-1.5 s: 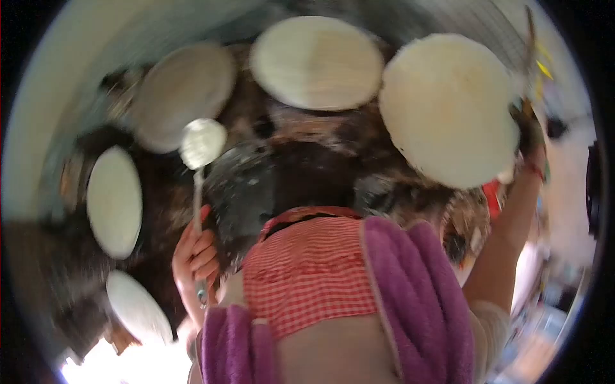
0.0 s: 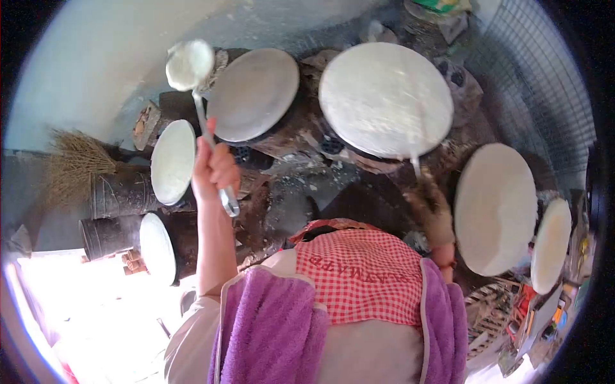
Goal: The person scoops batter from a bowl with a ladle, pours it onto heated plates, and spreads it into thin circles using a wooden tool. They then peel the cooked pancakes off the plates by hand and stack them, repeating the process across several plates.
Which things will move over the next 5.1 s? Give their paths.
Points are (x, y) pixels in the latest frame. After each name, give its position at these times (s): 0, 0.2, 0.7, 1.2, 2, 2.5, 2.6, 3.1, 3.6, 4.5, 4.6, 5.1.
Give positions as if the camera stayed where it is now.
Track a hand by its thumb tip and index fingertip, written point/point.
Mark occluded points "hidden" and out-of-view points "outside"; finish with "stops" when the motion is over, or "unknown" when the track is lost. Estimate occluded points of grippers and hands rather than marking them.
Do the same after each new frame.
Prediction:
metal ladle: (200, 108) (228, 82) (224, 82) (201, 132) (166, 161) (164, 174) (164, 176) (151, 174) (151, 168) (191, 134) (195, 135) (227, 144)
long wooden spreader: (415, 144) (284, 88) (271, 86) (251, 80) (250, 87) (317, 66) (291, 92) (240, 94) (255, 84) (265, 78) (244, 101) (329, 125)
left hand: (199, 138)/(217, 118) (221, 99)/(235, 97) (230, 88)/(233, 88) (200, 155)/(208, 149) (180, 182)/(182, 177) (187, 192)/(184, 185) (187, 193)/(185, 187) (173, 186)/(172, 182) (169, 181)/(170, 176) (195, 164)/(188, 151) (201, 166)/(193, 152) (224, 178)/(220, 159)
right hand: (415, 198)/(422, 178) (302, 153)/(307, 136) (273, 124)/(282, 110) (257, 107)/(268, 98) (258, 102)/(266, 95) (324, 97)/(320, 94) (300, 106)/(302, 104) (264, 106)/(266, 101) (283, 84)/(280, 78) (287, 98)/(287, 89) (274, 106)/(272, 99) (323, 179)/(333, 169)

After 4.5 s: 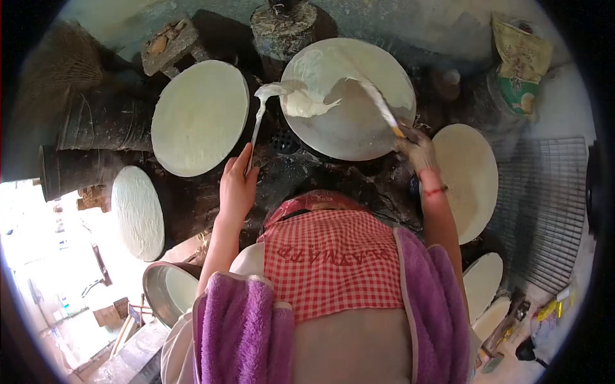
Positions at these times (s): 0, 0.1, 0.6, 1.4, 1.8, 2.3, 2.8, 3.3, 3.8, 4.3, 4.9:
metal ladle: (258, 123) (264, 127) (320, 175) (159, 201) (187, 192) (201, 191) (156, 190) (194, 188) (273, 167) (319, 179) (251, 193)
long wooden spreader: (379, 102) (339, 109) (400, 181) (372, 138) (388, 157) (404, 133) (402, 130) (356, 120) (351, 124) (334, 159) (364, 192)
left hand: (253, 171)/(247, 146) (260, 177)/(253, 151) (294, 211)/(300, 186) (172, 227)/(180, 214) (198, 221)/(208, 206) (206, 222)/(219, 209) (174, 215)/(180, 203) (207, 215)/(213, 203) (280, 195)/(287, 184) (321, 183)/(331, 179) (230, 225)/(252, 215)
right hand: (394, 147)/(394, 131) (375, 145)/(372, 129) (369, 225)/(378, 216) (383, 172)/(382, 179) (390, 198)/(391, 197) (412, 149)/(412, 142) (372, 161)/(376, 147) (369, 160)/(373, 148) (375, 160)/(373, 151) (352, 198)/(349, 191) (355, 230)/(358, 214)

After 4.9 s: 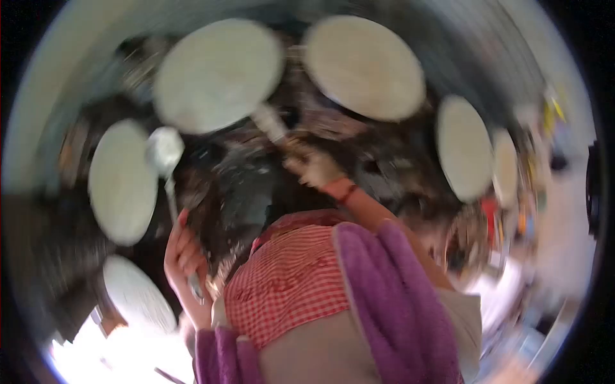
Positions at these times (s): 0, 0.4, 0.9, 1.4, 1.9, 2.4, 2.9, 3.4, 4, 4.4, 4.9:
metal ladle: (171, 192) (273, 145) (423, 159) (381, 112) (372, 108) (433, 130) (464, 134) (452, 137) (427, 133) (473, 152) (493, 166)
long wooden spreader: (272, 127) (433, 168) (453, 155) (445, 147) (449, 147) (498, 195) (508, 140) (513, 129) (566, 177) (513, 139) (509, 151)
thin round pancake: (464, 148) (464, 148) (464, 148) (464, 148) (464, 148) (464, 148) (441, 142) (457, 143) (528, 170) (517, 165) (501, 168)
left hand: (173, 231)/(184, 210) (256, 212)/(271, 186) (410, 172)/(424, 170) (362, 129)/(378, 130) (350, 122)/(367, 124) (420, 147)/(431, 145) (464, 161)/(463, 157) (446, 158)/(453, 152) (418, 157)/(426, 154) (471, 176)/(474, 170) (497, 176)/(489, 172)
right hand: (290, 164)/(285, 149) (414, 207)/(417, 197) (446, 200)/(451, 189) (441, 189)/(441, 181) (443, 190)/(441, 185) (486, 211)/(485, 204) (490, 155)/(491, 152) (501, 144)/(504, 139) (558, 171)/(561, 167) (518, 181)/(520, 175) (501, 189)/(506, 179)

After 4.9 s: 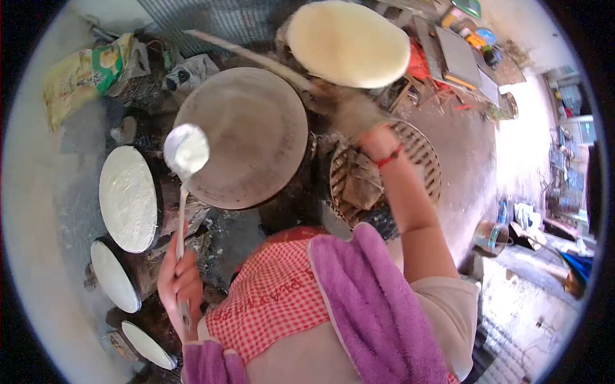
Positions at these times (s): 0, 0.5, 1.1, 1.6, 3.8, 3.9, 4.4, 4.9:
metal ladle: (183, 206) (160, 174) (157, 231) (123, 235) (138, 308) (139, 311) (149, 319) (186, 332)
long wooden spreader: (264, 62) (154, 249) (153, 263) (124, 262) (152, 338) (155, 340) (163, 342) (206, 351)
dark wiping cloth: (382, 221) (382, 221) (386, 212) (331, 202) (171, 122) (167, 161) (318, 198) hidden
left hand: (166, 250)/(182, 227) (137, 237)/(156, 241) (134, 251)/(146, 251) (111, 258)/(114, 254) (144, 342)/(140, 331) (145, 343)/(140, 333) (152, 343)/(151, 337) (191, 355)/(193, 346)
right hand: (325, 111)/(316, 89) (392, 245)/(397, 236) (394, 229)/(392, 214) (348, 197)/(347, 180) (174, 131)/(173, 117) (178, 189)/(177, 182) (311, 208)/(310, 194) (364, 230)/(358, 221)

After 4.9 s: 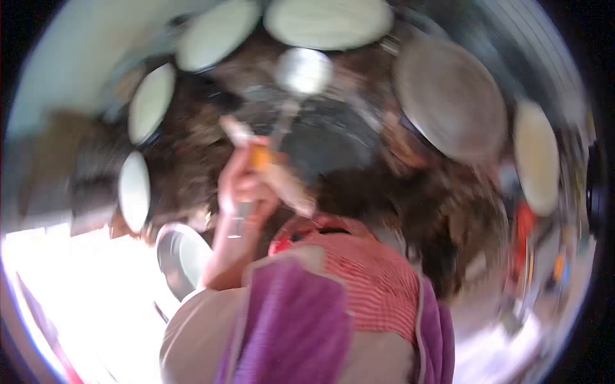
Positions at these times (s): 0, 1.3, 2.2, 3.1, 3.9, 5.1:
metal ladle: (283, 123) (247, 264) (237, 270) (220, 246) (168, 310) (306, 66)
long wooden spreader: (264, 161) (204, 238) (200, 231) (224, 225) (183, 263) (434, 76)
left hand: (240, 145)/(261, 141) (249, 269)/(252, 261) (247, 278)/(249, 271) (223, 244)/(228, 243) (176, 320)/(170, 306) (302, 94)/(305, 89)
right hand: (439, 249)/(439, 240) (220, 243)/(224, 241) (207, 230)/(210, 218) (238, 218)/(232, 213) (198, 243)/(202, 248) (434, 137)/(441, 125)

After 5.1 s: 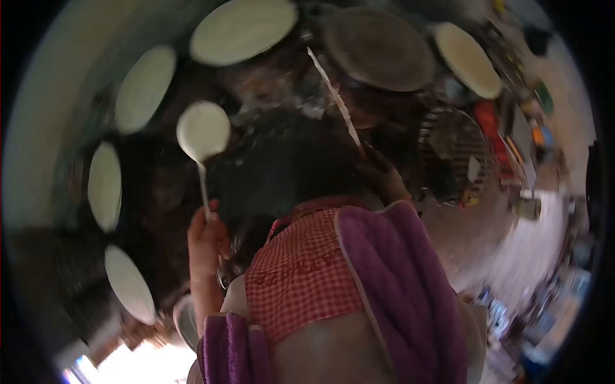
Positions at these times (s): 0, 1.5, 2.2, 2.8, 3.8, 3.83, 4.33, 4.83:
metal ladle: (203, 180) (308, 16) (260, 10) (261, 3) (296, 6) (300, 5) (319, 29) (333, 41)
long wooden spreader: (336, 101) (397, 52) (392, 40) (408, 55) (385, 26) (374, 24) (371, 37) (426, 130)
left hand: (215, 216)/(216, 202) (297, 31)/(304, 32) (263, 34)/(267, 33) (276, 29)/(278, 27) (295, 24)/(292, 22) (296, 25)/(293, 22) (306, 56)/(306, 39) (305, 59)/(317, 47)
right hand: (363, 167)/(365, 148) (388, 70)/(396, 67) (388, 58)/(390, 60) (422, 80)/(422, 79) (418, 48)/(415, 46) (418, 50)/(414, 48) (404, 66)/(401, 60) (370, 145)/(373, 148)

